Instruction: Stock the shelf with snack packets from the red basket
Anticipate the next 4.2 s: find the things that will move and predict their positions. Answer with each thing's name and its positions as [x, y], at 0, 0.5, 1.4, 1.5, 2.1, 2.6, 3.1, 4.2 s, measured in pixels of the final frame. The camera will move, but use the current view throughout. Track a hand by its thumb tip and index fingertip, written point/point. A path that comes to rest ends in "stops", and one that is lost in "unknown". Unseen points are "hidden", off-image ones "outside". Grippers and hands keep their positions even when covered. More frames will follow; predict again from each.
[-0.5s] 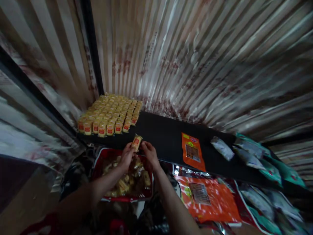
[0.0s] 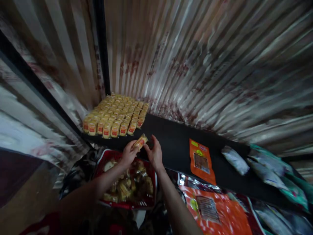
small yellow snack packet: [140, 142] [141, 136] [141, 125] stops
left hand: [138, 147]/[139, 142] [138, 141]/[138, 131] [138, 140]/[140, 132] [138, 140]/[140, 132] [137, 139]/[140, 130] [137, 140]/[140, 131] [137, 182]/[144, 179] [138, 183]/[138, 173]
right hand: [145, 143]/[148, 136] [143, 141]/[142, 138] [140, 127]/[142, 125] [141, 127]/[143, 125] [141, 125]/[143, 123] [142, 128]/[145, 126] [145, 170]/[141, 167] [141, 173]/[141, 165]

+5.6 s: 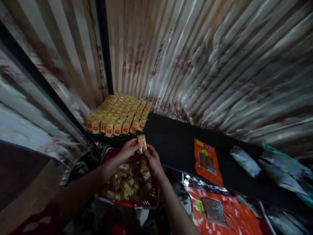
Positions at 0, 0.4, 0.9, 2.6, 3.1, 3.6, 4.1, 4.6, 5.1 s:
small yellow snack packet: [142, 144] [144, 138] [141, 129] [140, 126] stops
left hand: [141, 144]/[142, 142] [141, 141]/[143, 136] [137, 138]/[140, 133] [136, 141]/[141, 132] [137, 141]/[141, 131] [137, 142]/[141, 131] [137, 142]/[141, 131] [138, 150]/[142, 146] [123, 189]/[129, 182]
right hand: [144, 148]/[142, 146] [144, 141]/[145, 138] [143, 130]/[144, 129] unknown

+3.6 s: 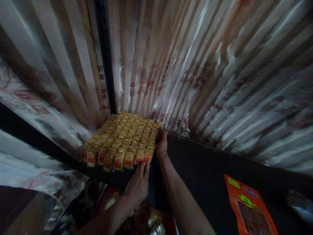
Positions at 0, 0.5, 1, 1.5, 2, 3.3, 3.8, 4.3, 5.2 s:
small yellow snack packet: hidden hidden hidden hidden hidden [146, 211] [143, 174] [139, 160] [139, 158]
left hand: [142, 179]/[149, 163] [143, 180]/[148, 163] [144, 199]/[150, 190] outside outside [136, 222]/[134, 207] [130, 194]/[131, 184] [131, 184]/[136, 174] [133, 181]/[139, 169]
right hand: [166, 132]/[161, 128] [170, 137]/[163, 134] [172, 204]/[166, 192] outside outside outside/[152, 223] [145, 182]/[145, 176] [141, 169]/[143, 161] [140, 170]/[140, 167]

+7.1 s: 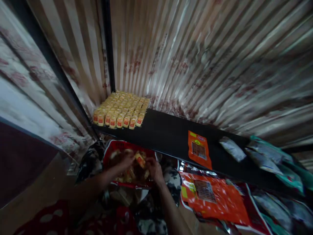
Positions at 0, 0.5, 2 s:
small yellow snack packet: [140, 160] [138, 155] [140, 122]
left hand: [135, 157]/[137, 158] [136, 147]/[136, 145] [132, 134]/[136, 126]
right hand: [148, 162]/[145, 161] [143, 155]/[141, 156] [141, 123]/[144, 119]

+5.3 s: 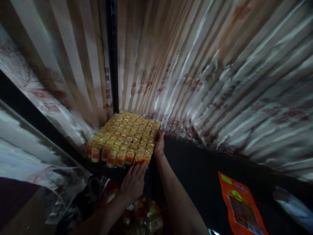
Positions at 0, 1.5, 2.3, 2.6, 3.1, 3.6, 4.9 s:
small yellow snack packet: hidden hidden [139, 234] [142, 234] [151, 207] [136, 178] [129, 158]

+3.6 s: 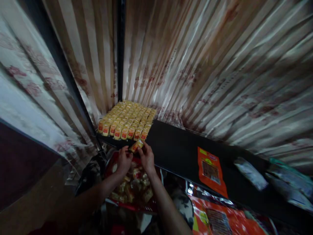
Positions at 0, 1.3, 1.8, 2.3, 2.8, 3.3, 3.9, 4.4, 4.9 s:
small yellow snack packet: [137, 146] [131, 134] stops
small yellow snack packet: hidden hidden hidden hidden hidden [132, 166] [135, 159] [136, 149] [138, 136]
left hand: [130, 153]/[129, 147] [127, 148]/[130, 139] [126, 149]/[131, 141] unknown
right hand: [140, 147]/[141, 141] [133, 143]/[130, 139] [136, 153]/[133, 148] [131, 179]/[129, 175] [128, 178]/[127, 173] [136, 169]/[136, 165] [139, 164]/[137, 163] [138, 152]/[139, 148] [140, 140]/[140, 139]

